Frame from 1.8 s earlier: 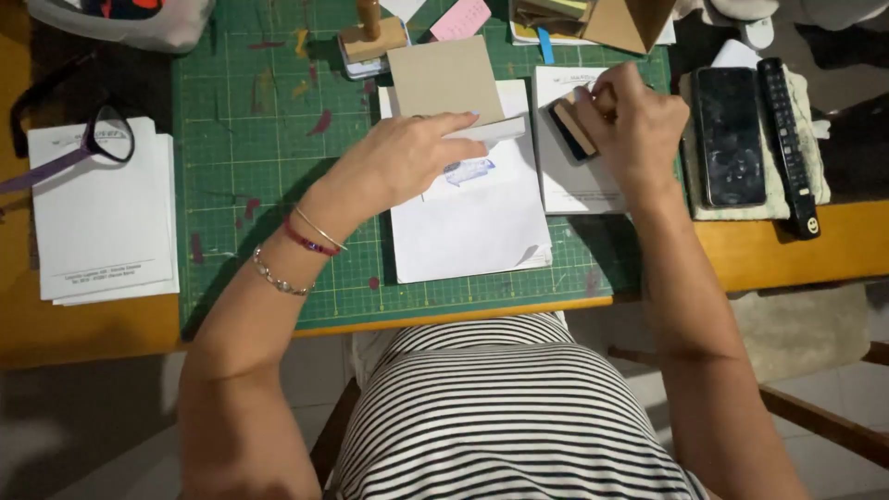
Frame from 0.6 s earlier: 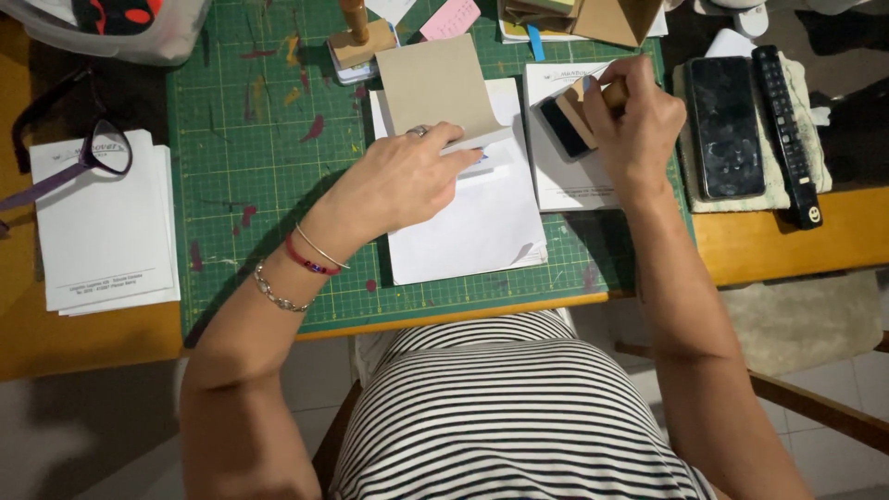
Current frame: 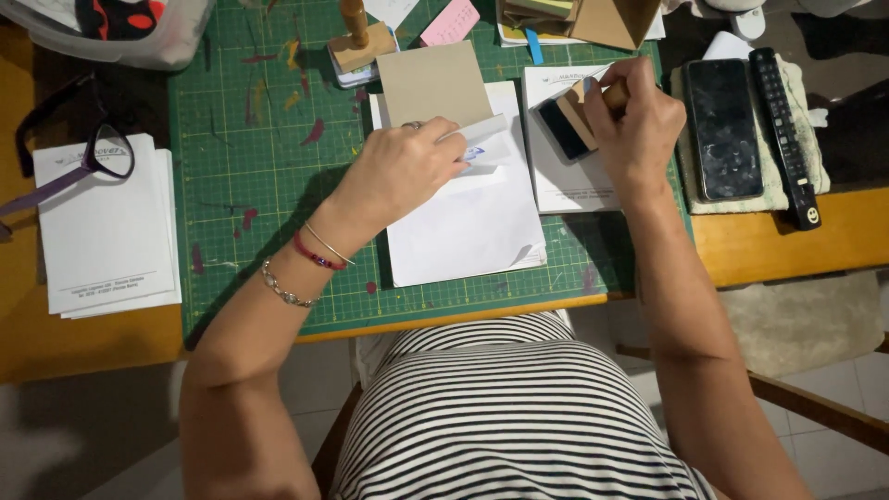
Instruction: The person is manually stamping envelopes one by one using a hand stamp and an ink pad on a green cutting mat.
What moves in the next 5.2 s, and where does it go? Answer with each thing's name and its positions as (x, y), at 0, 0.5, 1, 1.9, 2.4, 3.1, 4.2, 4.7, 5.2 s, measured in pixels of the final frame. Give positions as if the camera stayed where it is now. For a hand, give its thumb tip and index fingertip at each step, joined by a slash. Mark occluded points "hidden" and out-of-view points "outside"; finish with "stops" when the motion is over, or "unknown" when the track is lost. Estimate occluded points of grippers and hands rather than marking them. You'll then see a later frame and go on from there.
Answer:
wooden hand stamp: (589, 108) (590, 109) (578, 166) (597, 146) (602, 108) (592, 112) (579, 115) stops
left hand: (462, 166)/(444, 155) (455, 150)/(445, 156) (459, 156)/(453, 152) (453, 150)/(469, 149) (457, 150)/(471, 126) (469, 146)/(463, 132) (460, 145)/(463, 129) stops
right hand: (594, 79)/(612, 83) (591, 79)/(613, 81) (549, 151)/(530, 118) (583, 122)/(564, 82) (602, 83)/(622, 56) (596, 94)/(611, 81) (583, 84)/(601, 89) (572, 99)/(594, 90) (580, 93)/(603, 80)

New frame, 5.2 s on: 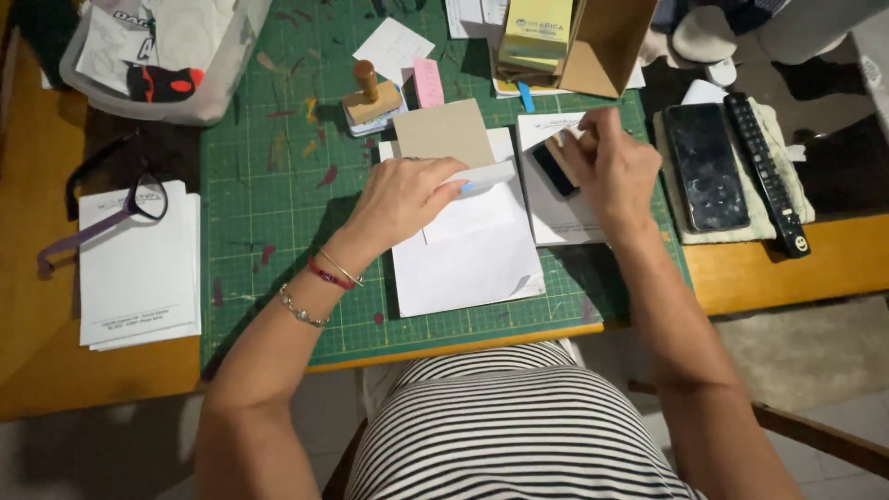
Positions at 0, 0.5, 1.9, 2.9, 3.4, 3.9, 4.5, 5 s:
wooden hand stamp: (569, 153) (568, 155) (581, 154) (568, 155) (567, 157) (456, 213) (462, 219) (579, 148)
left hand: (460, 186)/(465, 173) (459, 183)/(465, 173) (460, 182)/(466, 174) (463, 184)/(466, 173) (456, 168)/(457, 167) (455, 165)/(454, 169) (455, 183)/(469, 160) (458, 193)/(479, 185)
right hand: (566, 138)/(586, 127) (563, 146)/(584, 131) (522, 355)/(477, 365) (567, 143)/(573, 116) (579, 145)/(591, 129) (468, 212)/(456, 191) (473, 222)/(465, 206) (574, 136)/(594, 120)

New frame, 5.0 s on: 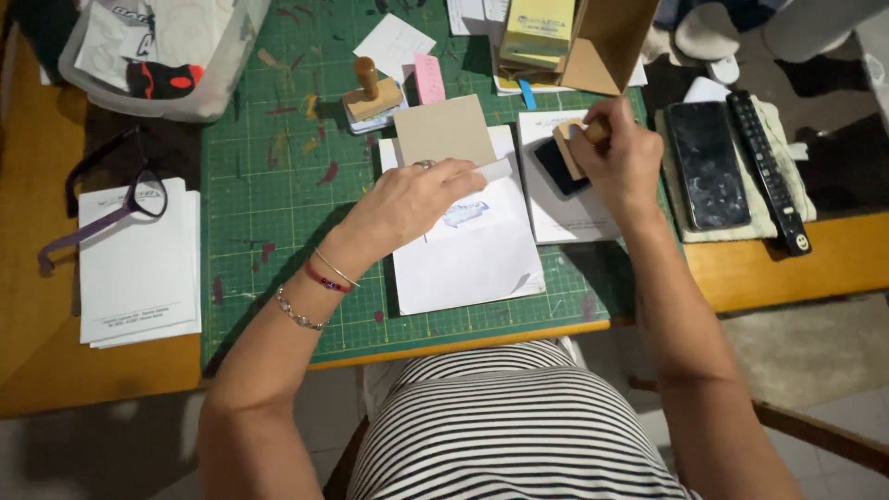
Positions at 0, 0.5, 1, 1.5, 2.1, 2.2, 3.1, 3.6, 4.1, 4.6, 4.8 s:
left hand: (456, 191)/(477, 183) (461, 208)/(468, 214) (466, 233)/(477, 208) (464, 234)/(481, 210) (462, 218)/(475, 211) (460, 214)/(477, 208) (460, 197)/(494, 192) (448, 183)/(482, 163) (447, 177)/(482, 161) stops

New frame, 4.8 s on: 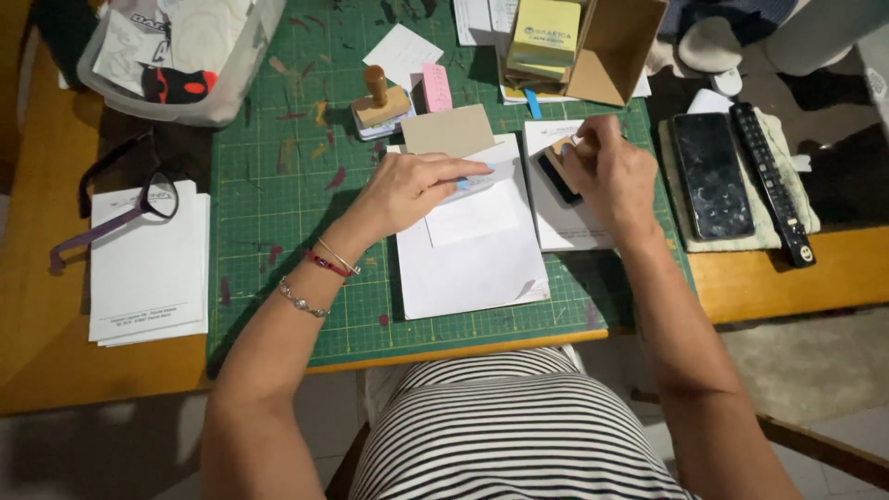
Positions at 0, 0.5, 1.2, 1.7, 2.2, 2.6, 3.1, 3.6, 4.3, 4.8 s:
wooden hand stamp: (568, 161) (523, 193) (462, 219) (562, 167) (575, 160) (569, 168) (571, 165) (574, 166) (570, 151) (475, 214)
left hand: (451, 183)/(487, 168) (460, 181)/(488, 163) (459, 172)/(488, 165) (461, 194)/(487, 178) (447, 192)/(470, 197) (453, 211)/(483, 201) (458, 242)/(486, 203) (442, 217)/(487, 204) (450, 182)/(479, 164) (451, 171)/(476, 147)
right hand: (568, 153)/(587, 134) (538, 193)/(546, 161) (468, 213)/(471, 203) (561, 159)/(577, 141) (581, 146)/(592, 139) (581, 153)/(584, 148) (579, 152)/(589, 144) (578, 153)/(591, 142) (579, 154)/(597, 133) (485, 207)/(490, 194)

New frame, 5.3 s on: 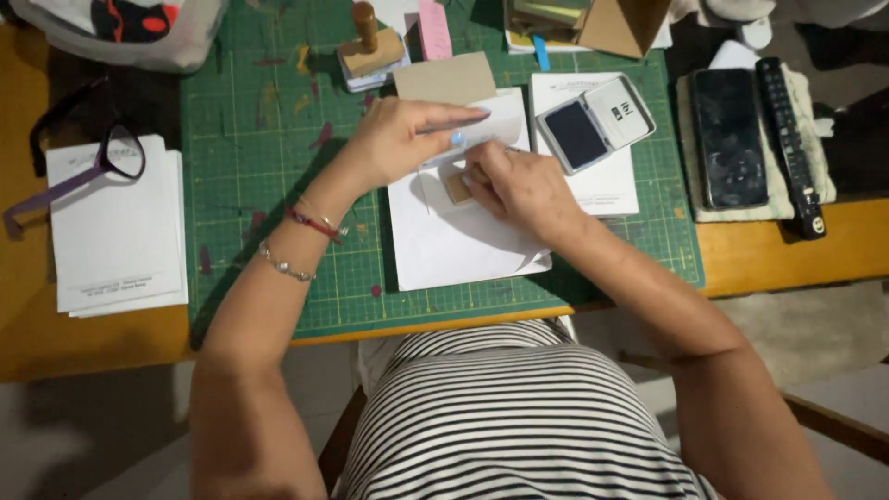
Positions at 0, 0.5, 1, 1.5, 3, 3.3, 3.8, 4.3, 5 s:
wooden hand stamp: (468, 183) (613, 112) (579, 128) (585, 124) (559, 126) (474, 179) (468, 177) (599, 117) (579, 127)
left hand: (456, 137)/(489, 116) (443, 152)/(492, 157) (466, 178)/(486, 166) (463, 194)/(492, 174) (450, 127)/(471, 97) (450, 124)/(470, 94) (449, 133)/(475, 104) (440, 161)/(480, 157) (465, 193)/(482, 171)
right hand: (472, 183)/(480, 167) (618, 94)/(643, 86) (582, 107)/(600, 101) (586, 104)/(607, 99) (560, 130)/(599, 104) (474, 176)/(483, 154) (470, 170)/(480, 153) (605, 98)/(627, 91) (586, 108)/(602, 101)

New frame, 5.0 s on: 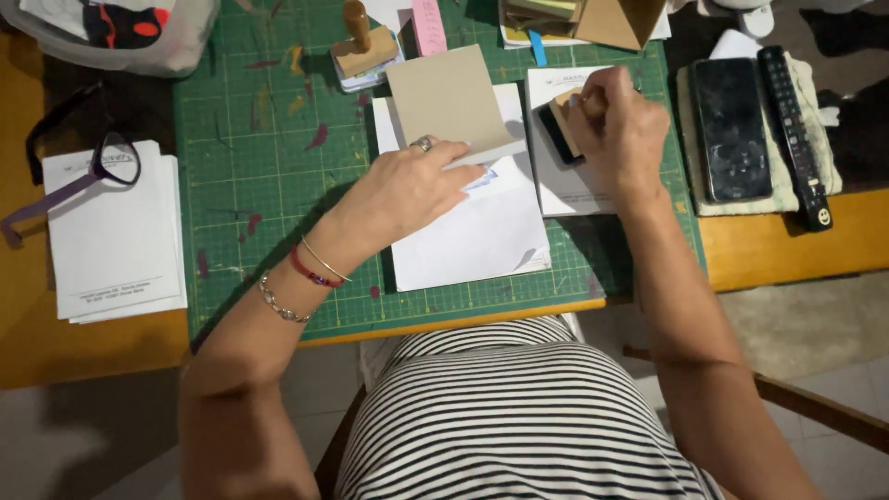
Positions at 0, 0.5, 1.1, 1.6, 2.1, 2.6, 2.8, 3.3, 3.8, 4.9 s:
wooden hand stamp: (574, 119) (579, 120) (578, 117) (578, 112) (472, 176) (464, 179) (468, 178) (586, 117) (577, 122) (579, 121)
left hand: (460, 191)/(477, 168) (453, 203)/(479, 170) (427, 160)/(484, 156) (436, 140)/(476, 129) (437, 126)/(474, 120) (438, 128)/(476, 123) (437, 145)/(478, 134) (428, 177)/(458, 184) (462, 211)/(468, 171) (446, 157)/(472, 110)
right hand: (581, 99)/(596, 92) (575, 102)/(603, 64) (578, 97)/(599, 88) (568, 102)/(606, 75) (492, 171)/(488, 156) (478, 169)/(476, 158) (483, 170)/(481, 165) (592, 98)/(612, 91) (587, 89)/(604, 97) (581, 90)/(601, 91)

